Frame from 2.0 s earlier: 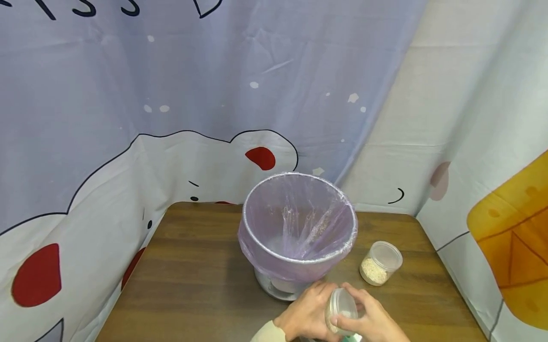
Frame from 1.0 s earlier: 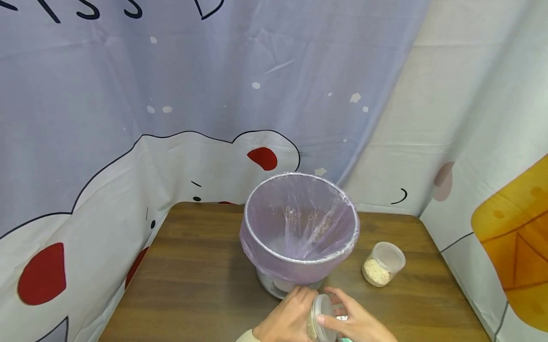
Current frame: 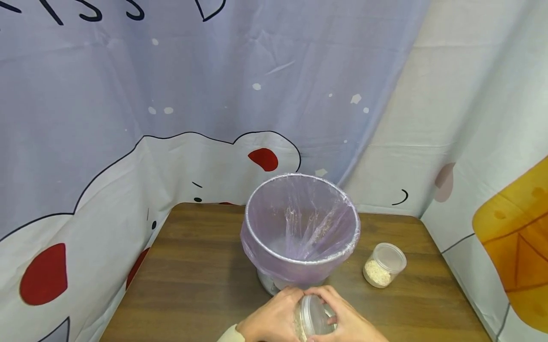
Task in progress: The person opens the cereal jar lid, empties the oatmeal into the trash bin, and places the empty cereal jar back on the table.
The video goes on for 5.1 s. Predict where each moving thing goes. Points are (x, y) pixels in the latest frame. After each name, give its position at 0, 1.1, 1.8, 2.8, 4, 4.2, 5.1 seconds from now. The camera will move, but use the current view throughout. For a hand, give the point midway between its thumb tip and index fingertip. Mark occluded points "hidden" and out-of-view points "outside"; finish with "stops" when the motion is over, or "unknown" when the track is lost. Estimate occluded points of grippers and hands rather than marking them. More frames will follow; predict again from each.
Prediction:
clear plastic oatmeal jar: (299, 320) (297, 318) (294, 321) (295, 317) (295, 313) stops
translucent round jar lid: (316, 318) (313, 317) (311, 319) (312, 317) (328, 313) (336, 309) (364, 303)
left hand: (309, 318) (307, 316) (303, 317) (307, 315) (298, 311) (295, 309) (294, 308)
right hand: (304, 309) (306, 301) (301, 312) (305, 299) (317, 300) (324, 298) (351, 295)

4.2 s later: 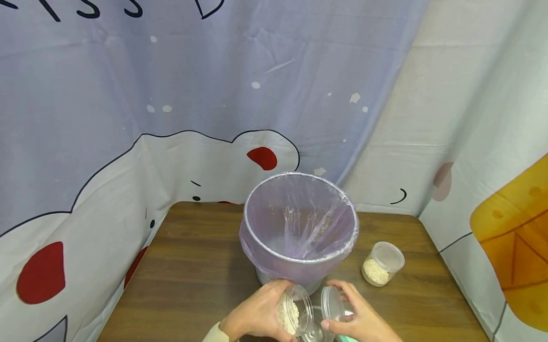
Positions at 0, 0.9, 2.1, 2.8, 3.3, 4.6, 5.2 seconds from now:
clear plastic oatmeal jar: (293, 311) (291, 308) (288, 303) (285, 294) (285, 293) (278, 286) (277, 279)
translucent round jar lid: (334, 308) (363, 302) (375, 310) (374, 311) (376, 312) (377, 314) (380, 316)
left hand: (294, 307) (293, 306) (290, 303) (287, 295) (286, 292) (280, 284) (279, 279)
right hand: (323, 297) (349, 294) (363, 303) (362, 305) (361, 305) (362, 299) (354, 285)

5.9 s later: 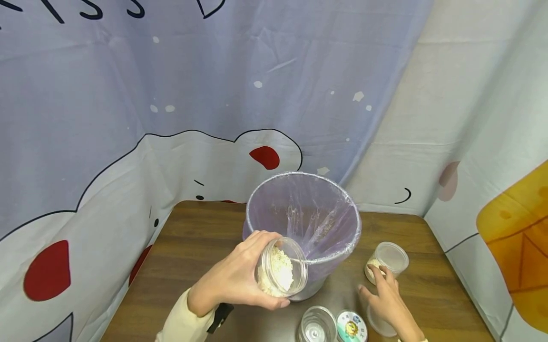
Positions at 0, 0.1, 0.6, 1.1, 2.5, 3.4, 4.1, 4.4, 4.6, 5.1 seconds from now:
clear plastic oatmeal jar: (281, 268) (281, 266) (282, 256) (282, 246) (288, 230) (286, 217) stops
left hand: (282, 268) (282, 266) (283, 257) (284, 248) (289, 232) (287, 219) stops
right hand: (359, 273) (359, 270) (360, 263) (359, 255) (361, 232) (363, 219) (354, 203) (349, 197) (343, 197) (341, 204)

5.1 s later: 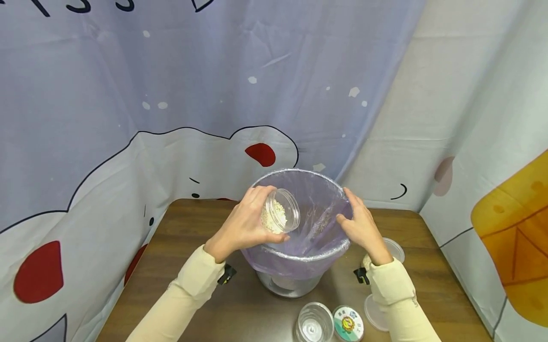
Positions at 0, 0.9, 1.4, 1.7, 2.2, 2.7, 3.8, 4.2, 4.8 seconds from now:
left hand: (279, 214) (280, 212) (280, 211) (278, 209) (277, 210) (277, 211) (273, 208) (272, 206) (270, 203)

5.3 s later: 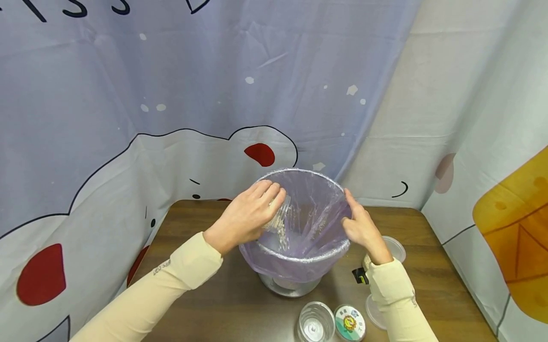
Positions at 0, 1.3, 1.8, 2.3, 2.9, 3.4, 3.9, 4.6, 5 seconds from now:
left hand: (270, 201) (270, 202) (271, 200) (276, 198) (276, 198) (277, 198) (277, 200) (283, 204) (285, 210)

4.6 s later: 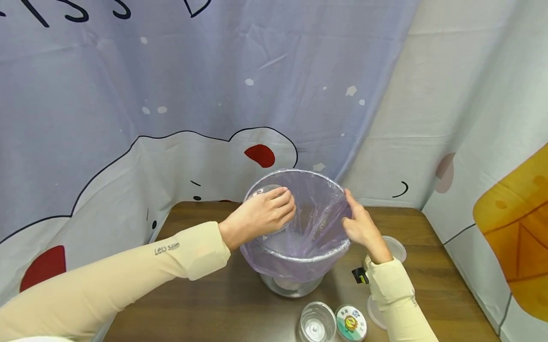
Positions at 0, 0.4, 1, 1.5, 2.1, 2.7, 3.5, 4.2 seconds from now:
clear plastic oatmeal jar: (270, 209) (269, 210) (272, 211) (278, 210) (283, 211) (283, 209) (278, 205) (274, 208)
left hand: (283, 204) (285, 210) (272, 212) (273, 212) (277, 213) (279, 210) (287, 201) (276, 199)

